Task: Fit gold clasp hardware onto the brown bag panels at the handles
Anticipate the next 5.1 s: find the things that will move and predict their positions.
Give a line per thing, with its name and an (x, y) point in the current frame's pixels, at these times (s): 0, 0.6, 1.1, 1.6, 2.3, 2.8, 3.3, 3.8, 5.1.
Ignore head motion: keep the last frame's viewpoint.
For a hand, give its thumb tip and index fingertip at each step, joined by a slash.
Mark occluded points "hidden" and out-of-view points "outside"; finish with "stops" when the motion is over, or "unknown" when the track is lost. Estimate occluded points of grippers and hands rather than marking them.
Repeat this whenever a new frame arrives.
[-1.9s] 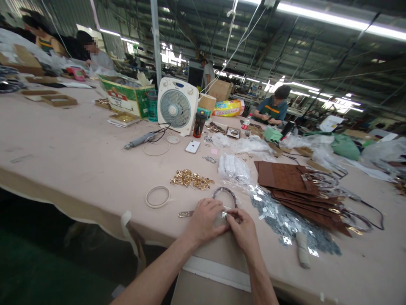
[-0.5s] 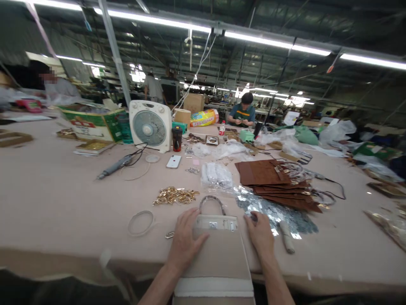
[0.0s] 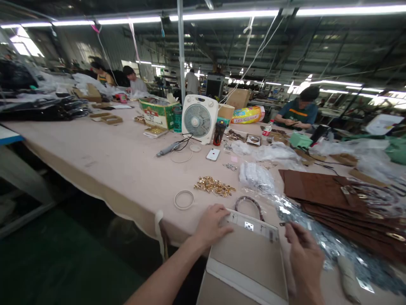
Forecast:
grey-handled pressing tool: (348, 278) (348, 278) (348, 278) (348, 278) (348, 278) (348, 278) (348, 278) (350, 271) (283, 226)
small silver backing plate: (282, 224) (232, 213) (234, 216) (233, 216) (227, 218) (224, 218) (226, 218) (230, 215) (230, 215)
left hand: (233, 231)/(232, 214) (229, 225)/(230, 215) (229, 222)/(230, 216) (232, 229)/(230, 214) (232, 228)/(229, 214) (231, 228)/(228, 214) (231, 226)/(228, 210) (232, 219)/(235, 207) (276, 251)/(275, 237)
right hand: (285, 224)/(287, 221) (232, 208)/(231, 207) (237, 209)/(235, 209) (235, 210)/(235, 210) (229, 213)/(228, 213) (228, 214)/(227, 213) (231, 215)/(232, 209) (341, 259)/(353, 257) (297, 213)/(290, 215)

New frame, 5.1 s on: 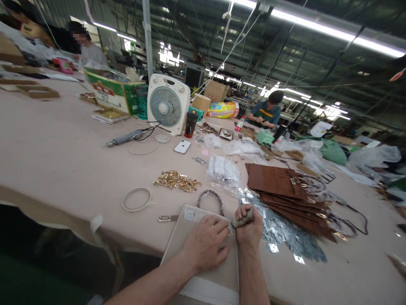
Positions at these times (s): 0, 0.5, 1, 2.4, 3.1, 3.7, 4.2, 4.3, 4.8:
grey-handled pressing tool: (243, 220) (240, 219) (235, 221) (236, 224) (235, 224) (246, 233) (242, 234) (231, 231) (211, 230)
left hand: (231, 250)/(232, 235) (231, 249)/(231, 235) (229, 248)/(229, 233) (232, 253)/(229, 222) (232, 251)/(229, 222) (208, 232)/(213, 217) (206, 227)/(209, 223) (206, 227)/(208, 222) (205, 225)/(206, 223)
right hand: (254, 208)/(248, 210) (255, 202)/(249, 211) (242, 209)/(239, 219) (253, 207)/(244, 217) (244, 207)/(238, 219) (264, 221)/(255, 228) (263, 222)/(253, 230) (252, 217)/(242, 226) (231, 221)/(221, 230)

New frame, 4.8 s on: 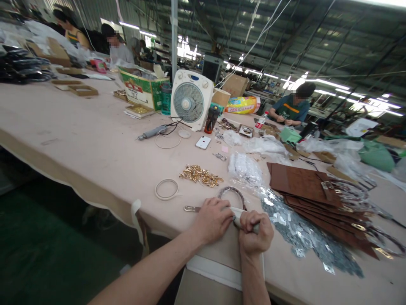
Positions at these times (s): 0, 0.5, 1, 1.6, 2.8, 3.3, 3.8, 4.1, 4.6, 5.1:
grey-handled pressing tool: (246, 225) (240, 219) (241, 212) (241, 207) hidden (255, 225) (244, 224) (249, 225) (250, 224) (238, 219)
left hand: (233, 219)/(234, 218) (232, 218)/(232, 217) (232, 219)/(234, 215) (232, 217)/(235, 212) (235, 227)/(235, 213) (233, 224)/(234, 219) (232, 224)/(234, 220) (231, 224)/(234, 218) (234, 227)/(238, 209) (235, 231)/(237, 211)
right hand: (265, 219)/(254, 227) (249, 211)/(238, 220) (249, 197)/(240, 207) (252, 186)/(246, 195) unknown

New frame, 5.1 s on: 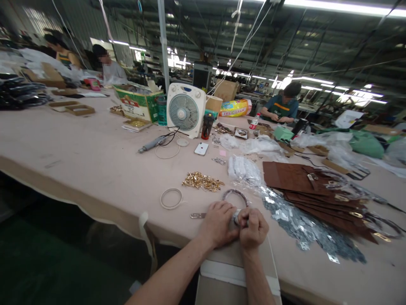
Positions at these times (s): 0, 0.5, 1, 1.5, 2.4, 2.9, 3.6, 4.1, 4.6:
grey-handled pressing tool: (241, 219) (237, 211) (236, 208) (233, 210) (234, 216) (241, 218) (220, 205) (216, 207) (221, 214)
left hand: (240, 231)/(240, 212) (237, 228)/(238, 208) (243, 234)/(236, 214) (242, 234)/(236, 213) (241, 233)/(236, 217) (220, 229)/(217, 208) (219, 226)/(218, 213) (219, 223)/(218, 213) (224, 232)/(219, 213)
right hand: (252, 211)/(243, 220) (234, 196)/(232, 206) (241, 182)/(239, 192) (237, 191)/(235, 203) (236, 196)/(236, 209) (256, 202)/(249, 210) (226, 181)/(224, 190) (217, 185)/(215, 195) (233, 201)/(228, 211)

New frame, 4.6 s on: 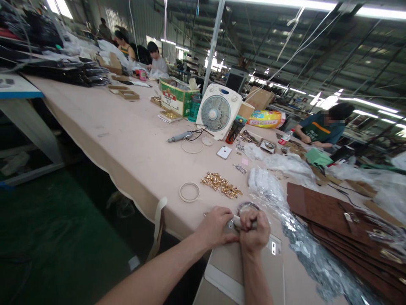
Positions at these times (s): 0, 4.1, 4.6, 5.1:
grey-handled pressing tool: (243, 223) (338, 304) stops
small beige adhesive patches: hidden (158, 205) (200, 237) (233, 271)
left hand: (240, 243)/(236, 221) (170, 205)/(163, 210) (214, 243)/(209, 242) (252, 280)/(245, 283)

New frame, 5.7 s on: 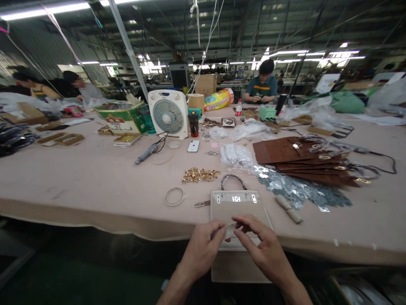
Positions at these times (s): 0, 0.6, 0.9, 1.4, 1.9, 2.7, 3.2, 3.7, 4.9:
small beige adhesive patches: (229, 227) (227, 228) (232, 235) (231, 238) (236, 226) (235, 224) (235, 220) (235, 217) (232, 222)
single beige cover patch: hidden hidden hidden (238, 238) (255, 200) (251, 197) (251, 194) (251, 195) (248, 198)
left hand: (226, 228)/(231, 239) (228, 230)/(234, 230) (231, 232)/(234, 243) (232, 228)/(234, 239) (237, 220)/(240, 226) (235, 218)/(238, 224) (237, 214)/(241, 217) (234, 220)/(233, 198) (233, 221)/(237, 222)
right hand: (238, 232)/(233, 219) (235, 234)/(227, 230) (237, 235)/(232, 236) (244, 243)/(239, 246) (258, 195)/(257, 198) (252, 194)/(253, 198) (249, 193)/(249, 189) (253, 191)/(252, 188) (238, 220)/(233, 220)

